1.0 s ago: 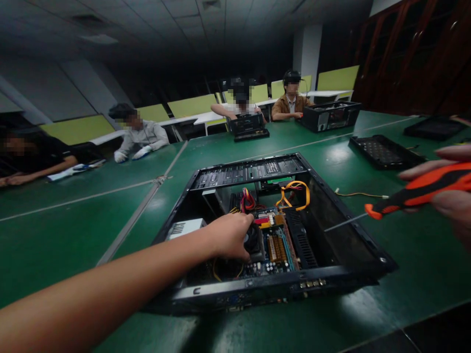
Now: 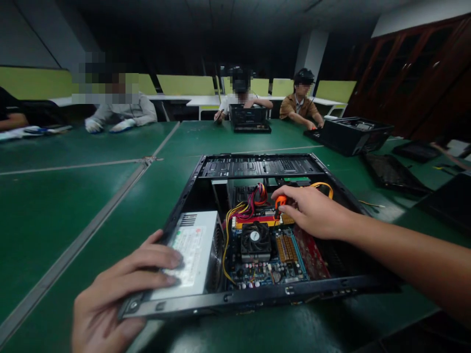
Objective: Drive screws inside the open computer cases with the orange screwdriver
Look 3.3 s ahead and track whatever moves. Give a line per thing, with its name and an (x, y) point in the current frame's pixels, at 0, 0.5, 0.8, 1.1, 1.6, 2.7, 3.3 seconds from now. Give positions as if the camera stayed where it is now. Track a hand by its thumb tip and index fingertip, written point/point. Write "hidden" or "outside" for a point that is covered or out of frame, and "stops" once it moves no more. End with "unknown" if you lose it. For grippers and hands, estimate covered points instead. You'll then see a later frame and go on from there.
orange and black screwdriver: (279, 206) (276, 211) (282, 209) (282, 218) (279, 230) (235, 232) (235, 216)
left hand: (147, 311)/(173, 288) (158, 305)/(178, 292) (154, 306)/(175, 291) (154, 309)/(172, 291) (154, 310)/(175, 291) (154, 314)/(172, 301) (155, 314)/(171, 303)
right hand: (282, 207)/(273, 201) (277, 209)/(267, 205) (285, 209)/(270, 202) (286, 220)/(271, 215) (280, 231)/(268, 225) (228, 237)/(228, 234) (239, 216)/(227, 215)

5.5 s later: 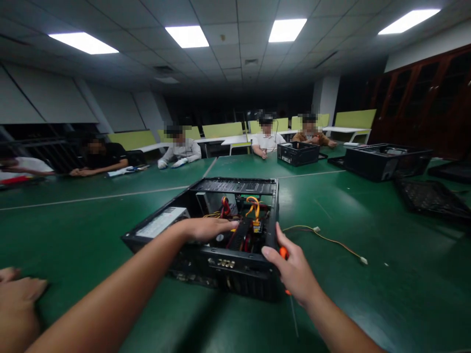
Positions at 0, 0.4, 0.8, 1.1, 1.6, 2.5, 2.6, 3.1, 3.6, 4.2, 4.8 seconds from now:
orange and black screwdriver: (286, 279) (264, 257) (251, 245) (308, 250) (282, 244) (274, 246) (273, 244) (273, 247) (272, 249) stops
open black computer case with silver power supply: (215, 238) (144, 218) (129, 236) stops
left hand: (236, 226)/(237, 228) (185, 187)/(181, 192) (233, 212)/(236, 214) (242, 238)/(242, 236) (266, 265)/(265, 252) (257, 249)/(258, 252) (256, 247)/(255, 254) (257, 248)/(254, 255) (258, 252)/(255, 254) (259, 255)/(255, 257) (259, 253)/(257, 257)

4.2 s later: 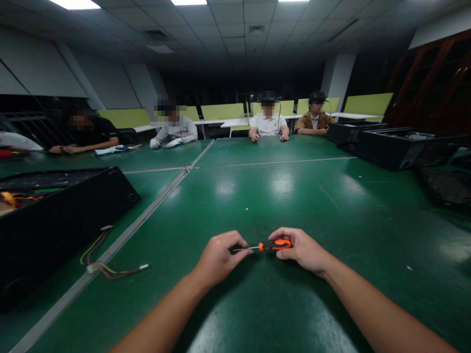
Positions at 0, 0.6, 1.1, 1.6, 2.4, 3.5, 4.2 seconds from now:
left hand: (250, 251)/(246, 253) (251, 248)/(249, 253) (203, 215)/(244, 217) (253, 249)/(255, 245) (249, 245)/(247, 254) (251, 247)/(243, 263) (253, 251)/(247, 257)
right hand: (278, 258)/(270, 242) (277, 259)/(269, 242) (272, 253)/(269, 242) (275, 239)/(271, 232) (277, 256)/(271, 237) (279, 260)/(270, 240) (280, 260)/(270, 240)

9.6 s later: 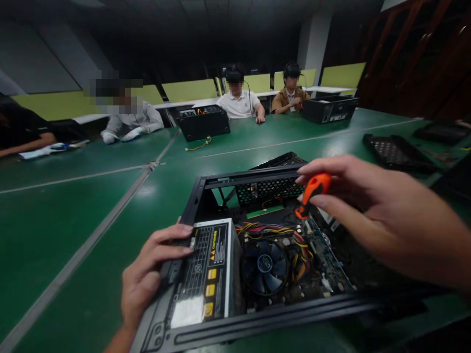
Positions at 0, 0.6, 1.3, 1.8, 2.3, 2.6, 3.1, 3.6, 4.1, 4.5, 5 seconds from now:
orange and black screwdriver: (309, 197) (282, 207) (280, 217) (290, 235) (302, 255) (300, 260) (298, 259) (270, 263) (236, 268) (238, 273) (246, 212)
right hand: (314, 203)/(298, 189) (288, 211)/(275, 199) (293, 225)/(269, 203) unknown

